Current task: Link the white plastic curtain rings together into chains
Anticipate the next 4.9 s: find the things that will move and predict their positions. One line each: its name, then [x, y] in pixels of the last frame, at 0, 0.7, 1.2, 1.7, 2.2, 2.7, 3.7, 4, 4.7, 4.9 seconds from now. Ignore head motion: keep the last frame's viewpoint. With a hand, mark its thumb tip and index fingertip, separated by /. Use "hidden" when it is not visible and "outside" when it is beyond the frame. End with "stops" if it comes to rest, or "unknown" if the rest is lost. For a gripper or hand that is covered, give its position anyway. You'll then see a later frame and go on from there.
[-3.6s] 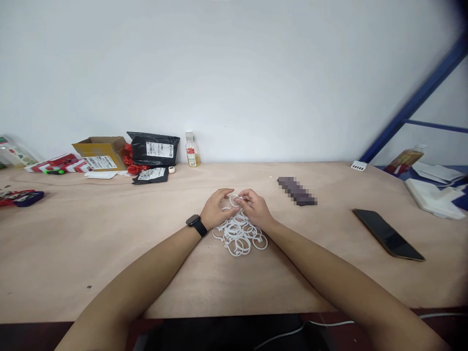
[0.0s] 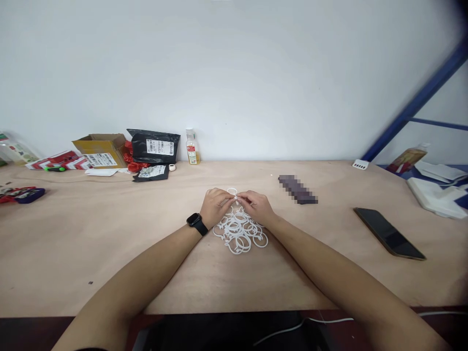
white plastic curtain ring: hidden hidden hidden [233, 206] [230, 199] [234, 202] [237, 197] [237, 194] hidden hidden
left hand: [235, 200]/[235, 198] [234, 199]/[234, 199] [228, 205]/[234, 203] [228, 209]/[232, 206] [228, 195]/[228, 196] [232, 198]/[232, 199] [231, 197]/[232, 196] [234, 203]/[235, 205] [238, 208]/[237, 210] [237, 208]/[237, 210]

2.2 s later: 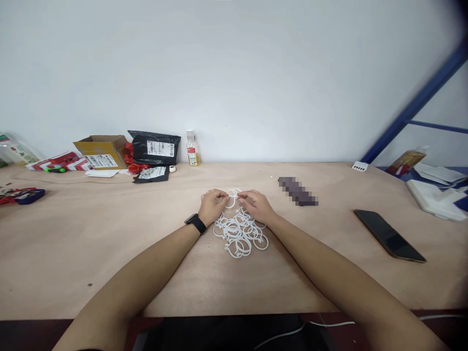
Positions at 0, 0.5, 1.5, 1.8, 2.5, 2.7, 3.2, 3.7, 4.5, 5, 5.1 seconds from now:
left hand: [229, 197]/[228, 198] [232, 200]/[233, 200] [231, 198]/[232, 197] [235, 205]/[235, 206] [238, 209]/[238, 211] [238, 209]/[238, 211] [235, 208]/[234, 215] [236, 209]/[236, 212] [237, 210]/[238, 207] [238, 207]/[237, 204] [237, 205]/[236, 203]
right hand: [240, 199]/[236, 196] [238, 201]/[234, 200] [242, 197]/[238, 197] [245, 196]/[240, 193] [242, 199]/[239, 199] [241, 201]/[237, 200] [241, 210]/[239, 211] [244, 206]/[239, 204] [246, 200]/[244, 198] stops

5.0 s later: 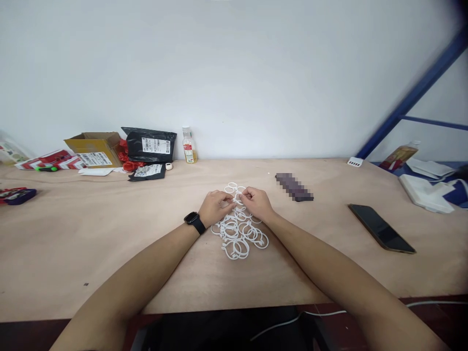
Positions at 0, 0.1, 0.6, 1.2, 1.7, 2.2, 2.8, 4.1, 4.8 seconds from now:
left hand: [235, 204]/[233, 201] [234, 202]/[232, 200] [232, 199]/[231, 198] [232, 201]/[233, 199] [231, 199]/[232, 199] [223, 195]/[225, 186] [231, 199]/[235, 196] [230, 210]/[235, 211] [232, 200]/[234, 196]
right hand: [241, 195]/[242, 199] [240, 195]/[240, 198] [236, 199]/[232, 195] [236, 199]/[233, 199] [237, 198]/[233, 198] [238, 204]/[234, 204] [236, 198]/[233, 198] [243, 208]/[235, 208] [238, 199]/[236, 199]

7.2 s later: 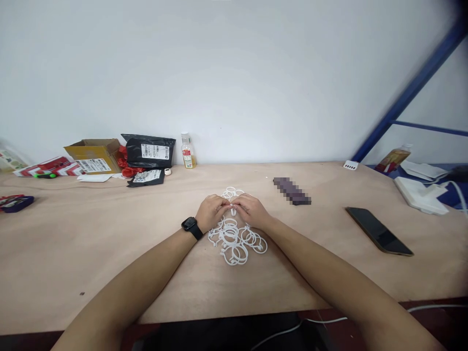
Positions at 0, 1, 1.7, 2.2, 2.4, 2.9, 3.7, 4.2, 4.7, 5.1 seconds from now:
white plastic curtain ring: [233, 209] [241, 196] hidden hidden hidden hidden hidden hidden hidden hidden
right hand: [234, 206]/[231, 207] [244, 210]/[244, 210] [235, 203]/[231, 201] [235, 203]/[230, 199] [236, 202]/[231, 199] [238, 202]/[231, 202] [232, 216]/[227, 217] [236, 202]/[233, 204] [234, 204]/[229, 201] [234, 205]/[229, 205]

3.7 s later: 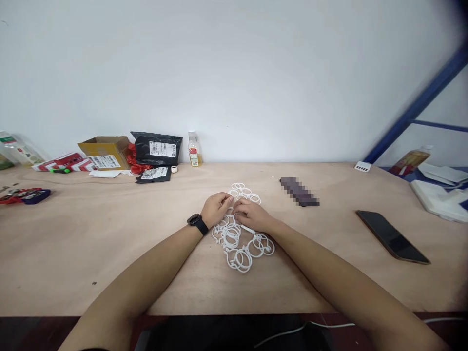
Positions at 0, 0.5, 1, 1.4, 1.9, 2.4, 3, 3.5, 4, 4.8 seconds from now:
white plastic curtain ring: [233, 207] [241, 205] [240, 203] [238, 204] [243, 194] hidden hidden hidden hidden hidden
white plastic curtain ring: hidden hidden [233, 211] [233, 211] [233, 211] [237, 208] [239, 204] [244, 198] hidden hidden
left hand: [233, 198]/[234, 200] [238, 205]/[240, 202] [237, 203]/[236, 202] [238, 204]/[237, 205] [227, 206]/[228, 206] [239, 205]/[238, 206] [237, 203]/[239, 204] [238, 203]/[238, 202] [243, 221]/[244, 222] [233, 206]/[235, 208]
right hand: [237, 215]/[232, 216] [241, 201]/[239, 203] [240, 203]/[235, 199] [240, 204]/[235, 204] [248, 195]/[243, 194] [242, 203]/[239, 203] [242, 202]/[238, 199] [252, 193]/[250, 191] [247, 197]/[244, 195] [246, 206]/[237, 201]

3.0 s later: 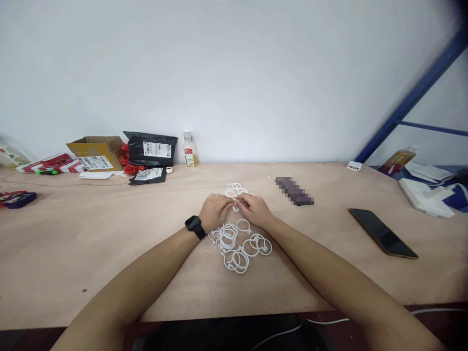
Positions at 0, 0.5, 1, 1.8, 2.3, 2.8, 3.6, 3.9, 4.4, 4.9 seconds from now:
white plastic curtain ring: hidden hidden hidden [234, 208] [234, 206] [240, 199] hidden hidden hidden hidden
left hand: [233, 204]/[234, 204] [234, 204]/[234, 203] [239, 221]/[240, 223] [229, 207]/[231, 209] [232, 207]/[232, 208] [219, 209]/[220, 209] [222, 204]/[228, 198] [229, 205]/[229, 195] [232, 206]/[230, 190] [228, 216]/[232, 214]
right hand: [238, 202]/[234, 200] [248, 194]/[246, 191] [243, 197]/[240, 196] [242, 206]/[233, 202] [239, 204]/[236, 202] [244, 198]/[241, 196] [228, 215]/[227, 202] [235, 205]/[229, 204] [239, 200]/[234, 199] [238, 202]/[234, 202]

